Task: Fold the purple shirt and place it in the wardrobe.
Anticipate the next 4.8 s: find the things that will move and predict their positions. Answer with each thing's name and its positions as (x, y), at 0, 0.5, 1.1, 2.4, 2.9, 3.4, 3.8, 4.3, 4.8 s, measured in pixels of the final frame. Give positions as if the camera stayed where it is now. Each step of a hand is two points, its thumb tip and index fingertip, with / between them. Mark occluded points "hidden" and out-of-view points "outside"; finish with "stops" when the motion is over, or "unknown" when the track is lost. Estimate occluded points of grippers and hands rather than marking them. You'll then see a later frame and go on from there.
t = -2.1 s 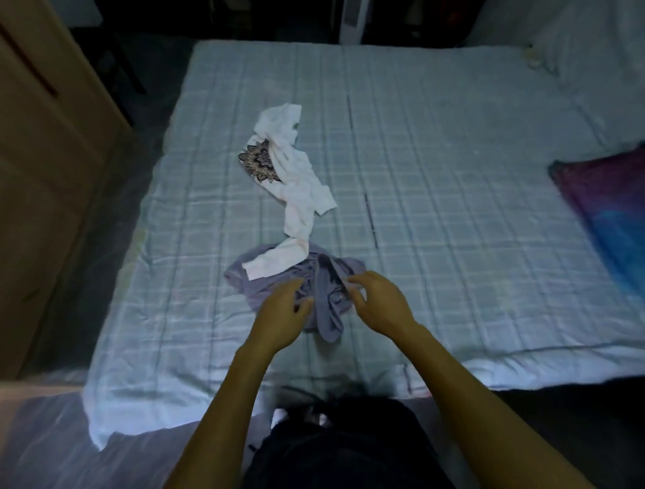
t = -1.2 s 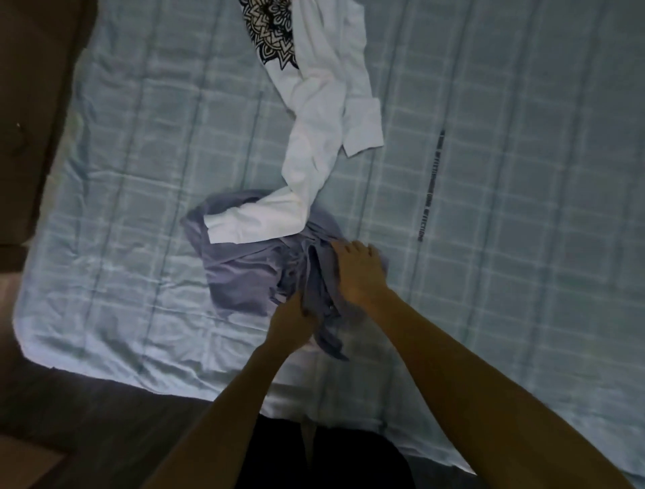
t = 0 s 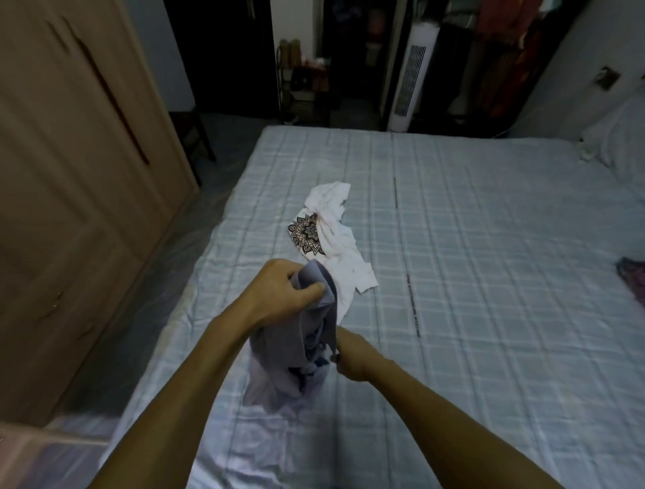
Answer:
purple collared shirt: (294, 341) (281, 342) (386, 320) (546, 345) (546, 303) (495, 277) (518, 270) (538, 242) (573, 259)
left hand: (320, 284)/(294, 292) (281, 272)/(248, 281) (326, 205)/(322, 225) (552, 149)/(515, 201) (492, 270)/(518, 216) (455, 161)/(444, 178) (524, 154)/(470, 165) (510, 141)/(497, 149) (544, 150)/(523, 162)
right hand: (330, 358)/(323, 333) (346, 311)/(340, 291) (462, 279)/(460, 232) (628, 238)/(626, 265) outside/(624, 201) (644, 155)/(639, 189) outside outside/(628, 146) outside

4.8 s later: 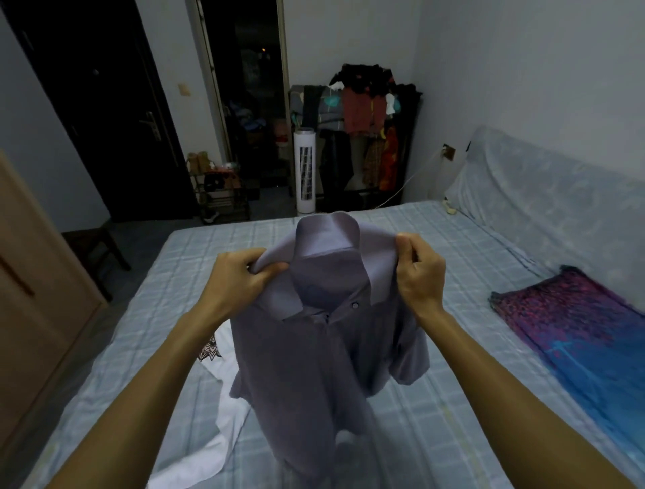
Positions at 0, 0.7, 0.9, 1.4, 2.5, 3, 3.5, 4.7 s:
purple collared shirt: (322, 353) (318, 437) (345, 422) (350, 406) (355, 415) (346, 417) (330, 431) (346, 446)
left hand: (283, 264)/(269, 276) (287, 294)/(266, 302) (313, 316)/(289, 324) (324, 333)/(312, 338) (351, 377)/(345, 364) (352, 374)/(350, 365) (282, 400)/(263, 397) outside/(294, 488)
right hand: (403, 235)/(391, 242) (396, 272)/(395, 291) (388, 298)/(386, 311) (370, 323)/(370, 332) (400, 364)/(408, 357) (378, 350)/(378, 353) (349, 383)/(346, 379) (389, 482)/(389, 466)

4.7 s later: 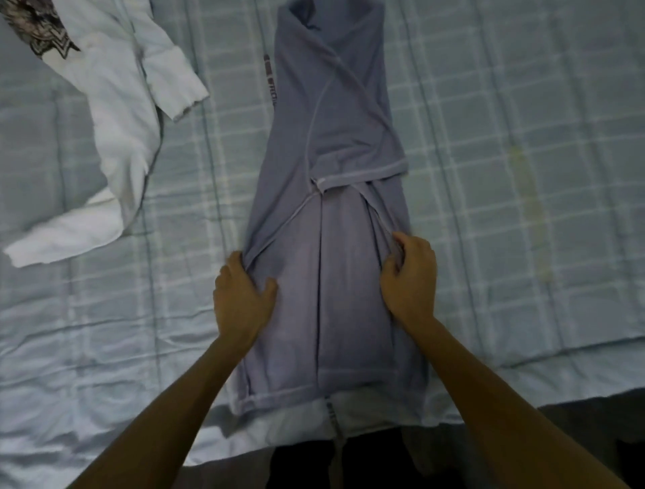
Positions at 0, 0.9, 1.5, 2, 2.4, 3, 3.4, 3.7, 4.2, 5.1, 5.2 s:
purple collared shirt: (328, 207) (355, 232) (361, 225) (345, 229) (341, 221) (338, 217) (342, 234) (347, 279) (355, 297) (344, 252) (340, 233)
left hand: (275, 275)/(244, 258) (346, 362)/(342, 343) (365, 374)/(362, 337) (318, 423)/(320, 412) (343, 391)/(338, 350) (337, 375)/(339, 354) (329, 413)/(332, 416) (361, 487)/(353, 434) (356, 462)/(354, 424) (339, 376)/(333, 349) (351, 381)/(342, 337)
right hand: (393, 255)/(397, 234) (439, 356)/(437, 381) (467, 351)/(454, 350) (353, 382)/(354, 373) (349, 392)/(350, 343) (360, 361)/(362, 364) (364, 394)/(369, 402) (373, 455)/(379, 458) (378, 462)/(390, 438) (357, 367)/(359, 332) (349, 377)/(345, 330)

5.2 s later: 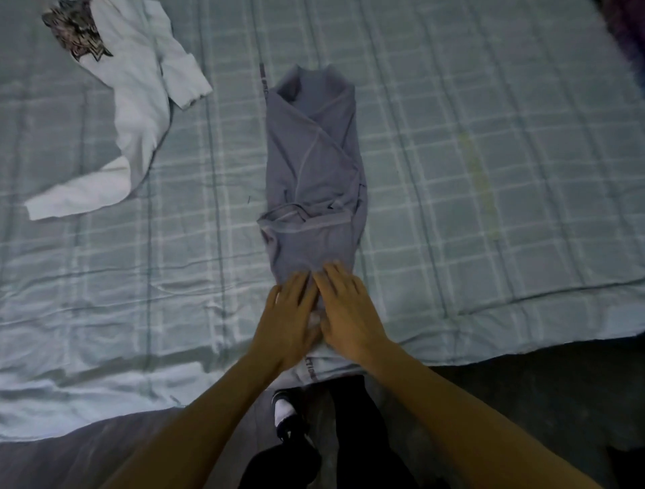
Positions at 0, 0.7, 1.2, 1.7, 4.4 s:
purple collared shirt: (314, 187) (318, 218) (315, 192) (322, 226) hidden
left hand: (323, 316)/(316, 281) (312, 296)/(310, 292) (308, 275)/(297, 225) (313, 282)/(314, 286) unknown
right hand: (323, 319)/(319, 275) (318, 292)/(325, 290) (317, 266)/(317, 221) (322, 263)/(332, 278) unknown

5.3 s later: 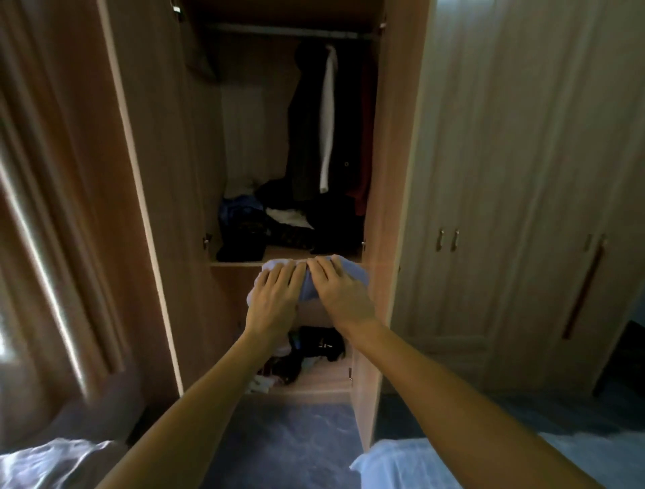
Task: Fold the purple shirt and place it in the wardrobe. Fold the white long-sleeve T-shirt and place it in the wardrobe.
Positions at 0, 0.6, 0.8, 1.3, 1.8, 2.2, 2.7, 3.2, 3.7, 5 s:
purple collared shirt: (307, 279) (266, 239) (275, 234) (277, 232) (258, 231) (245, 216) (243, 235) (245, 231) (240, 224) hidden
left hand: (293, 290)/(298, 271) (253, 256)/(260, 233) (262, 249)/(269, 229) (271, 238)/(273, 229) (254, 246)/(254, 232) (239, 223)/(241, 215) (240, 252)/(239, 237) (242, 245)/(238, 246) (247, 236)/(245, 240) (414, 411)/(425, 408)
right hand: (324, 293)/(317, 266) (280, 252)/(273, 231) (284, 246)/(280, 227) (281, 248)/(278, 232) (266, 246)/(260, 232) (252, 223)/(248, 214) (244, 251)/(245, 248) (244, 242)/(244, 243) (256, 236)/(258, 239) (441, 438)/(449, 441)

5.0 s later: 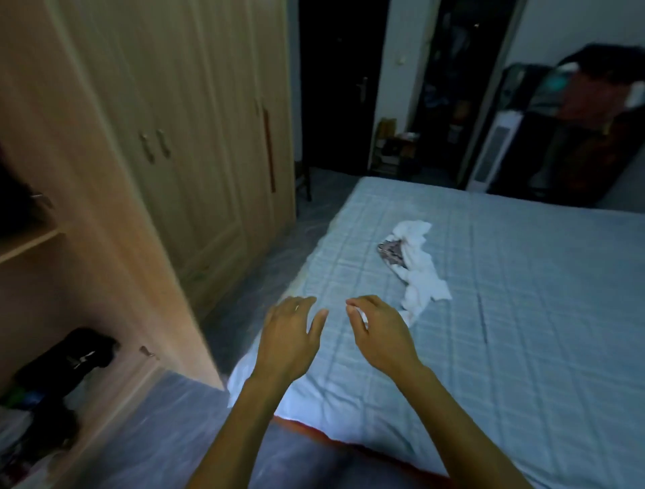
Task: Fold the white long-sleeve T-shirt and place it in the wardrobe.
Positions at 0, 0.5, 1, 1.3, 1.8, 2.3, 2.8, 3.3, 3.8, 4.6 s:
white long-sleeve T-shirt with mandala print: (415, 264) (415, 264) (415, 264) (415, 264) (415, 264) (410, 264) (425, 231) (443, 196) (504, 188) (577, 226)
left hand: (325, 310)/(314, 301) (416, 302)/(404, 300) (408, 260)/(403, 271) (408, 259)/(406, 265) (419, 246)/(419, 248) (417, 246)/(411, 242) (434, 208)/(441, 208) (455, 152)/(469, 148) (511, 138)/(522, 111) (583, 129)/(587, 128)
right hand: (351, 306)/(347, 304) (446, 308)/(440, 307) (427, 271)/(425, 275) (420, 265)/(419, 272) (419, 248)/(418, 256) (423, 260)/(420, 264) (445, 226)/(446, 224) (465, 170)/(469, 170) (560, 119)/(552, 124) (640, 192)/(630, 194)

